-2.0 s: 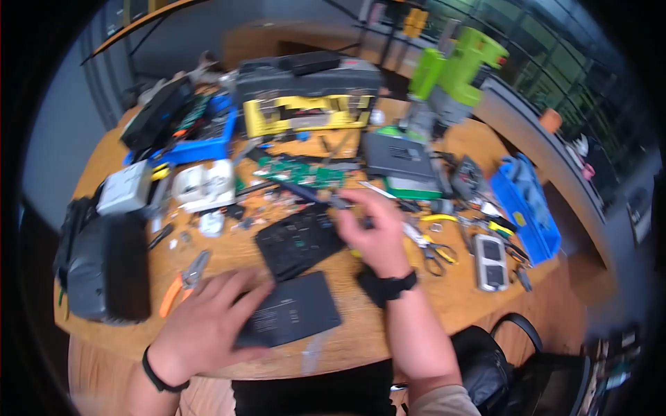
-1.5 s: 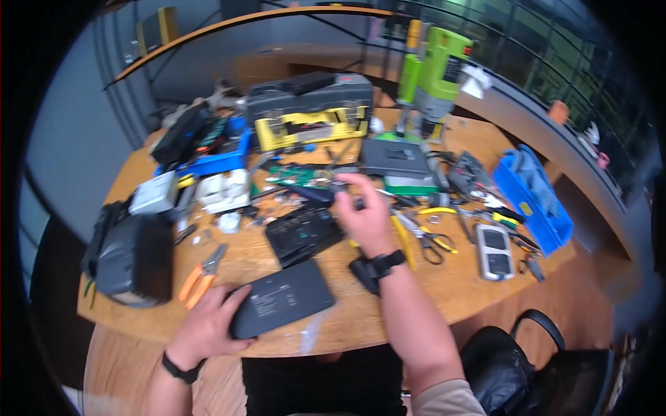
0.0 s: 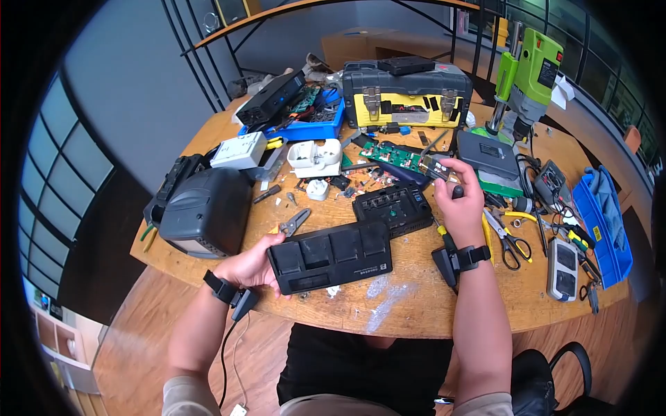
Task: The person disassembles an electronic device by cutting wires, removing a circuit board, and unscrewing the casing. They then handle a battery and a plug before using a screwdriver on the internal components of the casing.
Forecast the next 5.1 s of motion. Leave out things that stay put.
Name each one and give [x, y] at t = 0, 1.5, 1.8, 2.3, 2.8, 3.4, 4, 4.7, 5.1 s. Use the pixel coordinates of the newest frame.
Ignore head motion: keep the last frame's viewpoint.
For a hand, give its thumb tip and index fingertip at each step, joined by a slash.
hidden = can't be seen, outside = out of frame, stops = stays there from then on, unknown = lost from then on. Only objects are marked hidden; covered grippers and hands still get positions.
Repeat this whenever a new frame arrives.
flat black battery charger with label: [331, 257] [343, 277] stops
small black plug module with metal contacts: [437, 170] [445, 174] [441, 174] [438, 176] [444, 177] [444, 180] [438, 180] [431, 179] [426, 178]
left hand: [278, 232]/[306, 265] [307, 310]/[315, 264] [308, 310]/[314, 259] [244, 282]/[235, 280] [141, 219]/[142, 229] [160, 216]/[160, 221] [162, 216]/[164, 222] [152, 222]/[157, 231] [142, 213]/[143, 216]
right hand: [433, 182]/[441, 161] [449, 183]/[450, 169] [447, 185]/[448, 169] [444, 185]/[444, 171] [450, 184]/[448, 173] [451, 188]/[449, 177] [446, 191]/[444, 178] [435, 187]/[437, 173] [430, 185]/[433, 171]

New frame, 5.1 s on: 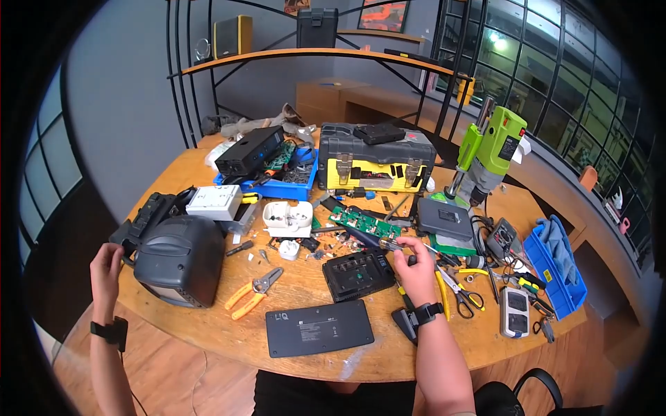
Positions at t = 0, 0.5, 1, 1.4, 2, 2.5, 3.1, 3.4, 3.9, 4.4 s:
small black plug module with metal contacts: [391, 245] [366, 267] [351, 273] [362, 271] [361, 270] [358, 271] [361, 270] [378, 266] [381, 251] [375, 254]
small black cylindrical tool: [411, 260] [386, 272] [371, 280] [383, 279] [379, 277] [377, 279] [383, 277] [406, 269] [411, 261] [405, 264]
left hand: [118, 249]/[118, 252] [281, 284]/[267, 288] [338, 261]/[338, 257] [346, 259]/[347, 256] [347, 266]/[346, 256] [349, 271]/[347, 256] [350, 271]/[348, 256] [350, 278]/[348, 258] [360, 255]/[366, 242] [362, 257]/[367, 244]
right hand: [394, 251]/[398, 239] [367, 274]/[373, 260] [353, 284]/[360, 273] [365, 282]/[372, 269] [361, 279]/[368, 267] [358, 280]/[361, 267] [365, 279]/[367, 267] [385, 274]/[383, 262] [394, 257]/[394, 244] [384, 263]/[385, 253]

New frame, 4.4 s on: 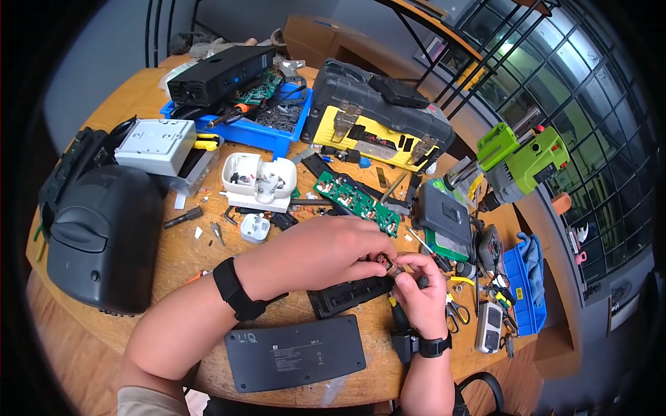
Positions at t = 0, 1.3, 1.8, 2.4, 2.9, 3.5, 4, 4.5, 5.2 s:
small black plug module with metal contacts: [389, 265] [363, 276] [369, 273] [362, 276] stops
small black cylindrical tool: [423, 282] [395, 291] [402, 291] [385, 295] [383, 296] [381, 295] [379, 296] [385, 299] [393, 294]
left hand: [378, 274]/[387, 255] [339, 266]/[342, 252] [339, 267]/[339, 254] [338, 270]/[341, 254] [339, 269]/[342, 253] [337, 270]/[340, 254] [345, 279]/[339, 255] stops
right hand: [395, 275]/[396, 260] [366, 289]/[380, 279] [371, 289]/[389, 284] [361, 291]/[381, 291] [360, 292]/[375, 287] [360, 292]/[376, 288] [356, 290]/[373, 287] [361, 295]/[371, 283] [371, 290]/[372, 278]

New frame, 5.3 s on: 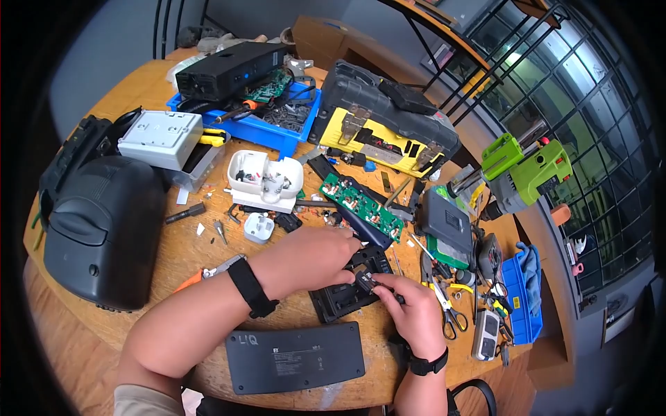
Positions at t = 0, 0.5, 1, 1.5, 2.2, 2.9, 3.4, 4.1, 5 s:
small black plug module with metal contacts: [365, 281] [363, 280] [362, 281] [364, 282] [379, 279] [415, 266] stops
small black cylindrical tool: [399, 298] [397, 298] [393, 297] [390, 298] [406, 298] [425, 274] [433, 269] [445, 273] [443, 270]
left hand: [350, 279]/[346, 255] [349, 278]/[345, 255] [348, 277]/[347, 253] [346, 279]/[345, 255] [349, 283]/[345, 255] [349, 284]/[344, 259] [353, 275]/[333, 266] [293, 401]/[292, 352] [284, 390]/[282, 338]
right hand: [375, 291]/[378, 279] [373, 291]/[376, 280] [370, 293]/[374, 282] [368, 295]/[370, 279] [386, 287]/[390, 276] [415, 271]/[423, 265] [430, 265]/[430, 260] [442, 263]/[442, 256] [438, 261]/[443, 259]

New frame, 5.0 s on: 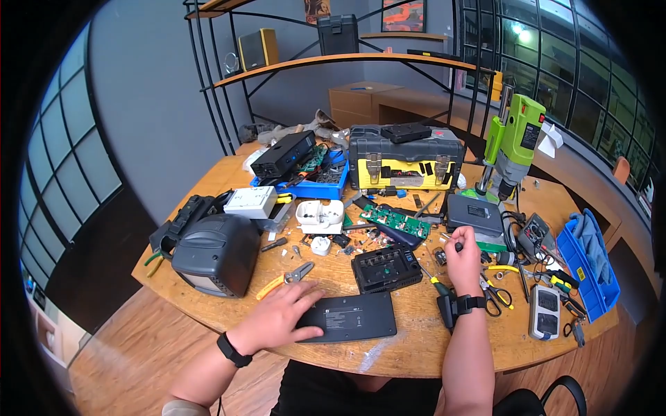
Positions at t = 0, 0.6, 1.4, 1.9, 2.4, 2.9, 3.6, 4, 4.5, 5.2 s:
left hand: [321, 333]/[321, 292] [311, 212]/[312, 210] [320, 212]/[320, 211] [317, 208]/[316, 203] [318, 207]/[319, 205] [322, 207]/[322, 207] [320, 229]/[318, 225] [276, 305]/[275, 318] [264, 311]/[273, 330] [278, 328]/[278, 339]

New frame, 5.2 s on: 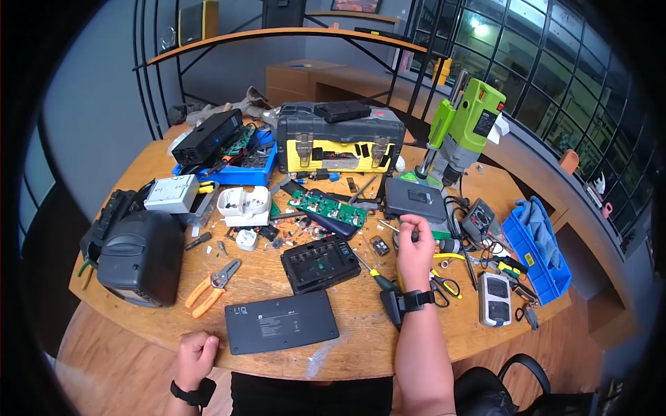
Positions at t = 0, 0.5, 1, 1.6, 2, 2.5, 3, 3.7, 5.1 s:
small black cylindrical tool: [414, 236] [413, 237] [468, 226] [464, 243] [458, 259] [453, 263] [466, 246] hidden hidden
left hand: [213, 338]/[216, 349] [219, 340]/[215, 350] [218, 341]/[210, 352] [201, 339]/[196, 352] [201, 340]/[193, 352] [203, 340]/[197, 352] [202, 340]/[195, 353] [218, 342]/[215, 351] [215, 340]/[212, 352]
right hand: [402, 224]/[402, 220] [402, 222]/[401, 220] [454, 214]/[461, 199] [454, 238]/[456, 237] [447, 263]/[449, 260] [441, 269]/[448, 263] [452, 245]/[458, 238] [453, 253]/[451, 238] [469, 227]/[455, 213]

